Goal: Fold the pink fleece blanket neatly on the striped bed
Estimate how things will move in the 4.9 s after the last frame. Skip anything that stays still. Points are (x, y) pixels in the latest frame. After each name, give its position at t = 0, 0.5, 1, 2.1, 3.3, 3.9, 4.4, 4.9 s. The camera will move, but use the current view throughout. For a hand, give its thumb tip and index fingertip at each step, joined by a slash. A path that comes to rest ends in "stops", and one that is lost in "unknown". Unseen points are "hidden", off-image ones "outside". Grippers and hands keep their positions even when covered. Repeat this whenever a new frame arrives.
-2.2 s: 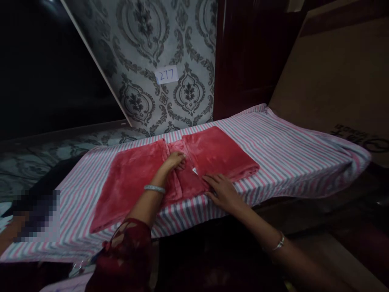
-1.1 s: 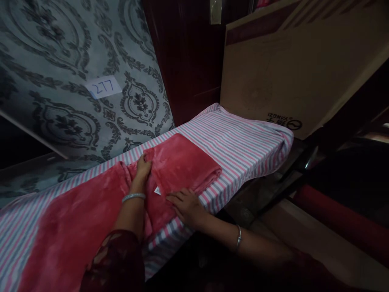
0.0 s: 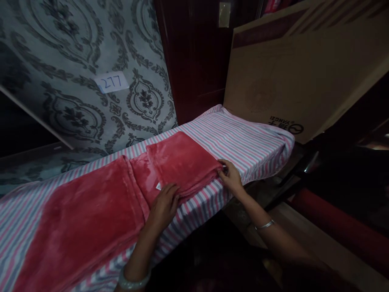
pink fleece blanket: (139, 183) (139, 183) (140, 183) (143, 192) (147, 191) stops
left hand: (176, 194)/(180, 188) (173, 196)/(177, 188) (173, 197)/(178, 189) (160, 173)/(164, 174) (168, 161)/(162, 154) (138, 201)/(133, 201) (137, 207)/(137, 208) (141, 219)/(144, 207)

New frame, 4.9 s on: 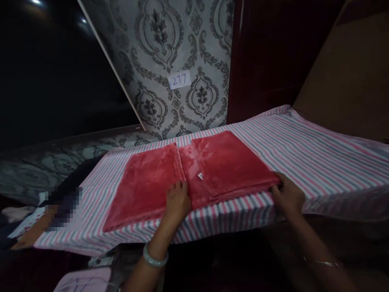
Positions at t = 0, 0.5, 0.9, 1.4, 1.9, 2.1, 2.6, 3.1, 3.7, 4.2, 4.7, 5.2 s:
left hand: (182, 196)/(185, 188) (185, 176)/(180, 163) (186, 171)/(187, 167) (197, 145)/(191, 139) unknown
right hand: (272, 183)/(271, 172) (271, 183)/(270, 172) (271, 183)/(269, 172) (271, 183)/(269, 174) (270, 183)/(269, 174) (272, 183)/(270, 174) (208, 168)/(208, 154) (200, 179)/(198, 168) (185, 202)/(178, 197) (185, 198)/(179, 186) (186, 204)/(179, 193) (184, 206)/(179, 193)

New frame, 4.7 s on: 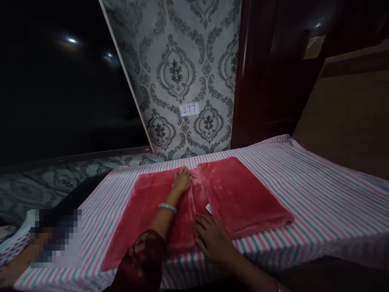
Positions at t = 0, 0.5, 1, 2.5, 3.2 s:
pink fleece blanket: (197, 201) (197, 201) (197, 201) (194, 206) (175, 207)
left hand: (191, 178)/(192, 174) (194, 177)/(193, 172) (212, 197)/(212, 182) (212, 203)/(212, 192) (167, 180)/(177, 175)
right hand: (196, 239)/(188, 224) (194, 240)/(188, 224) (221, 222)/(212, 215) (258, 187)/(256, 173) (178, 185)/(173, 162)

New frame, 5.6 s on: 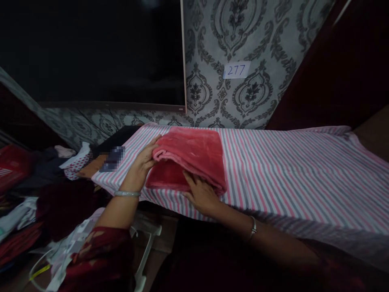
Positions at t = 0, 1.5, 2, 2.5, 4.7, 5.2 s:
pink fleece blanket: (190, 161) (192, 162) (189, 162) (189, 161) (223, 158) (223, 156)
right hand: (184, 194)/(183, 172) (201, 204)/(191, 191) (199, 205)/(189, 188) (215, 190)/(204, 184) (265, 161)/(262, 158) (271, 174)/(268, 170)

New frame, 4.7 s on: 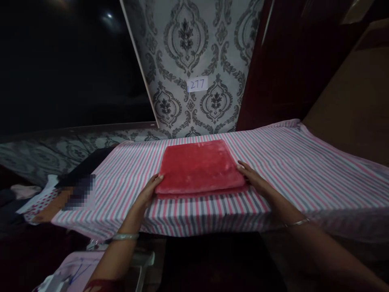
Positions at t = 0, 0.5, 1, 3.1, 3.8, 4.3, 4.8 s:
left hand: (165, 177)/(165, 174) (163, 185)/(158, 183) (162, 184)/(164, 180) (169, 144)/(165, 147) (168, 149)/(167, 151) (161, 170)/(159, 167) (163, 181)/(163, 175)
right hand: (236, 165)/(235, 162) (240, 178)/(239, 173) (236, 178)/(234, 165) (220, 140)/(223, 138) (222, 145)/(223, 144) (233, 167)/(233, 157) (239, 175)/(238, 164)

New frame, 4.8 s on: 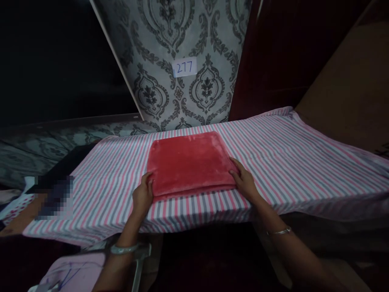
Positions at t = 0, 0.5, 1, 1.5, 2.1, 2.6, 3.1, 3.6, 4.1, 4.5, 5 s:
left hand: (151, 181)/(150, 174) (162, 196)/(163, 182) (149, 198)/(160, 183) (190, 172)/(182, 155) (188, 175)/(181, 159) (214, 195)/(220, 176) (210, 195)/(218, 178) (212, 194)/(217, 177) (193, 202)/(198, 183) (195, 203)/(199, 183) (187, 202)/(190, 182)
right hand: (230, 169)/(230, 158) (233, 186)/(227, 167) (239, 182)/(227, 170) (195, 168)/(194, 154) (196, 171)/(195, 157) (196, 157)/(189, 150) (194, 146)/(192, 139) (195, 146)/(192, 139) (177, 162)/(170, 153) (177, 151)/(174, 145) (170, 153)/(166, 146)

